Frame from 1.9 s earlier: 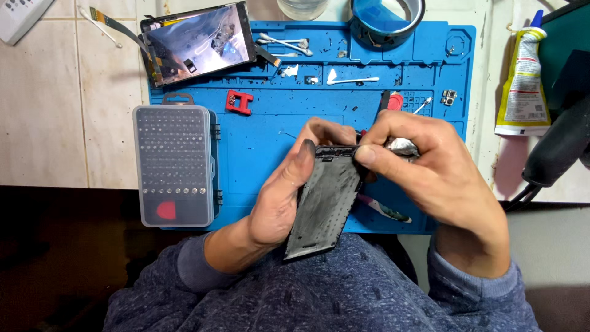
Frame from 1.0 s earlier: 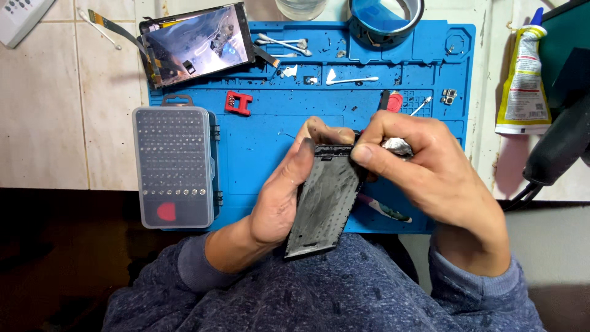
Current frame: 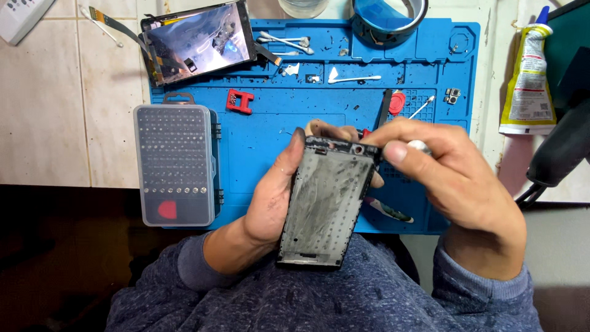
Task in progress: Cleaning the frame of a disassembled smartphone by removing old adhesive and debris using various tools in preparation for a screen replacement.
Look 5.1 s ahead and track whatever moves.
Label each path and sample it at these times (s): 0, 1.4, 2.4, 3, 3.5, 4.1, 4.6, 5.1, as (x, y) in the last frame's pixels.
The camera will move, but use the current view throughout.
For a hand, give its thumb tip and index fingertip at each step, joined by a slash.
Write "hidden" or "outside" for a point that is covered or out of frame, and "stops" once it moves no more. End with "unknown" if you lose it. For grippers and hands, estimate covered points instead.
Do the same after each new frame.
smartphone frame: (325, 203) (282, 138) (270, 142) (268, 147) (285, 164) (273, 143) (279, 161) (285, 162)
crumpled white tissue: (418, 147) (368, 192) (388, 193) (424, 169) (449, 89) (403, 75) stops
syringe with green needle hub: hidden hidden (348, 158) (348, 158) (348, 158) (348, 158) (348, 161) (381, 134)
left hand: (299, 134)/(341, 133) (206, 90)/(256, 61) (191, 94)/(245, 59) (193, 99)/(248, 66) (232, 118)/(280, 102) (207, 124)/(252, 80) (209, 114)/(263, 84) (227, 111)/(277, 93)
right hand: (386, 148)/(359, 156) (337, 191)/(350, 203) (349, 187)/(341, 192) (392, 150)/(390, 181) (448, 109)/(452, 70) (406, 101)/(417, 119) (341, 169)/(355, 151) (373, 136)/(386, 126)

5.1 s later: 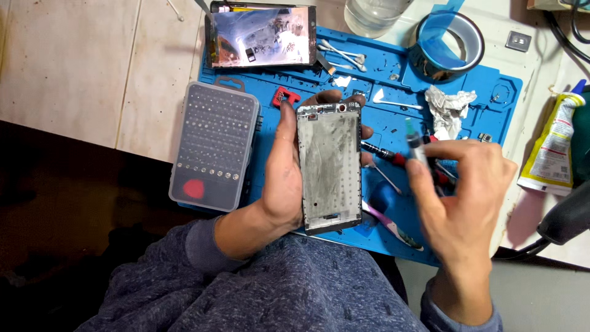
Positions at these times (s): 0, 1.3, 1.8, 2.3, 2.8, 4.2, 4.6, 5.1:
smartphone frame: (330, 166) (342, 163) (343, 166) (342, 165) (344, 168) (348, 169) stops
syringe with green needle hub: (421, 160) (361, 180) (360, 182) (371, 178) (381, 181) (412, 183) (418, 185) (429, 184)
left hand: (287, 105)/(339, 100) (295, 108)/(343, 96) (295, 110)/(346, 98) (295, 108)/(346, 96) (296, 110)/(348, 97) (300, 107)/(358, 93) (302, 109)/(360, 92) (306, 108)/(364, 95)
right hand: (414, 161)/(426, 154) (353, 186)/(379, 193) (355, 185)/(382, 203) (376, 193)/(400, 189) (385, 197)/(410, 196) (414, 197)/(440, 201) (420, 199)/(443, 203) (429, 198)/(453, 205)

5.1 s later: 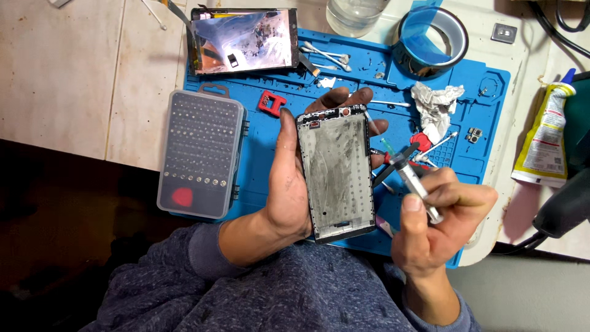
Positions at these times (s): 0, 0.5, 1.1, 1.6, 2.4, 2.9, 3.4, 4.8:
smartphone frame: (336, 172) (321, 133) (320, 120) (318, 124) (363, 164) (364, 165) (369, 172) (365, 184)
syringe with green needle hub: (415, 184) (428, 248) (405, 265) (438, 258) (425, 244) (410, 236) (426, 210) (529, 184)
left hand: (287, 112)/(345, 96) (234, 66)/(323, 31) (236, 56)/(333, 41) (233, 62)/(333, 42) (329, 80)/(390, 84) (330, 80)/(393, 83) (340, 87)/(400, 91) (339, 104)/(402, 101)
right hand: (416, 197)/(441, 204) (444, 256)/(467, 249) (423, 275)/(447, 267) (450, 265)/(477, 267) (461, 248)/(481, 234) (448, 239)/(465, 223) (462, 212)/(480, 201) (552, 196)/(562, 195)

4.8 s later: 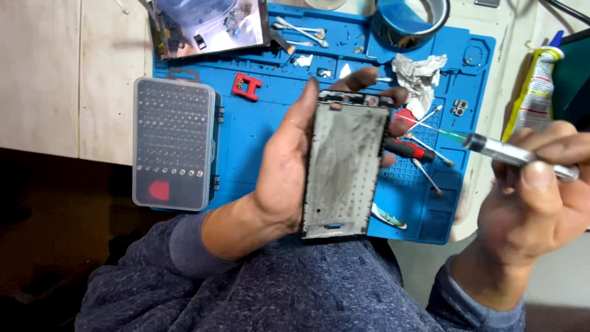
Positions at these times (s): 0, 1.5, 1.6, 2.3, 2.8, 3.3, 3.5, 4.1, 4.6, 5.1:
smartphone frame: (345, 166) (330, 154) (328, 152) (309, 138) (308, 136) (286, 132) (299, 134) (334, 128) (343, 127) (331, 120)
syringe with green needle hub: (510, 154) (471, 196) (469, 202) (459, 171) (391, 169) stops
pink and white toothbrush: (381, 214) (381, 214) (381, 214) (381, 214) (381, 214) (400, 186) (420, 185) (411, 201) (377, 202) (396, 189)
left hand: (312, 82)/(378, 75) (283, 69)/(351, 57) (279, 68)/(349, 52) (253, 71)/(315, 54) (256, 69)/(309, 57) (216, 78)/(271, 55) (242, 76)/(290, 57) (281, 58)/(340, 55) (296, 57)/(373, 56) (280, 52)/(335, 47)
right hand: (536, 166)/(547, 165) (495, 201)/(514, 192) (492, 207)/(512, 197) (453, 180)/(483, 179) (352, 216)/(382, 195) (396, 194)/(413, 199) (420, 195)/(445, 187) (420, 187)/(424, 203) (390, 184)/(407, 204) (410, 175)/(425, 199)

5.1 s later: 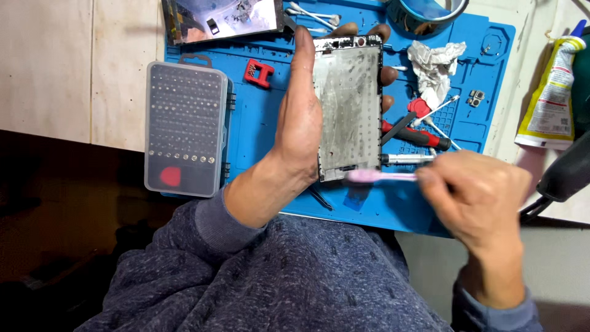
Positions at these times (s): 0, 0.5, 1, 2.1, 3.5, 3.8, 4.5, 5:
smartphone frame: (348, 107) (344, 107) (344, 108) (352, 122) (367, 162) (362, 166) (352, 166) (352, 161)
pink and white toothbrush: (416, 176) (435, 172) (439, 177) (389, 184) (421, 114) (424, 121) (437, 119) (393, 128)
left hand: (299, 35)/(355, 31) (295, 40)/(353, 31) (293, 36)/(367, 34) (314, 46)/(364, 49) (341, 88)/(399, 96) (342, 97)/(395, 107) (319, 92)/(364, 109) (290, 88)/(366, 98)
right hand: (426, 165)/(439, 190) (446, 160)/(460, 189) (447, 170)/(453, 190) (397, 180)/(420, 195) (434, 121)/(452, 154) (433, 122)/(445, 153) (445, 124)/(459, 160) (401, 132)/(422, 161)

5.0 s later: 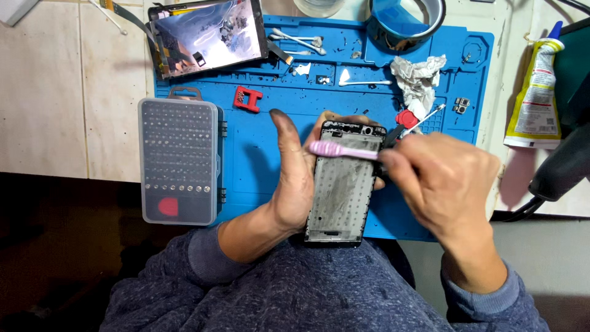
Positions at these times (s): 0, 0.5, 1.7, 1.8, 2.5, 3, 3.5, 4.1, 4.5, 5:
smartphone frame: (344, 183) (339, 184) (342, 183) (344, 183) (342, 189) (340, 188) (341, 193) (329, 192) stops
pink and white toothbrush: (378, 156) (370, 181) (411, 155) (424, 141) (423, 148) (413, 148) (392, 147) (427, 143) stops
left hand: (277, 117)/(352, 120) (262, 113)/(361, 125) (320, 110)/(399, 150) (320, 118)/(377, 128) (317, 120)/(366, 123) (311, 121)/(354, 120) (314, 122)/(354, 125) (297, 124)/(320, 128) (290, 125)/(316, 128) (292, 126)/(316, 129)
right hand: (389, 151)/(413, 175) (379, 175)/(410, 190) (428, 149)/(434, 171) (440, 146)/(448, 165) (438, 148)/(446, 171) (429, 149)/(436, 169) (405, 147)/(418, 164) (441, 145)/(453, 166) (445, 143)/(453, 164) (445, 144)/(451, 160)

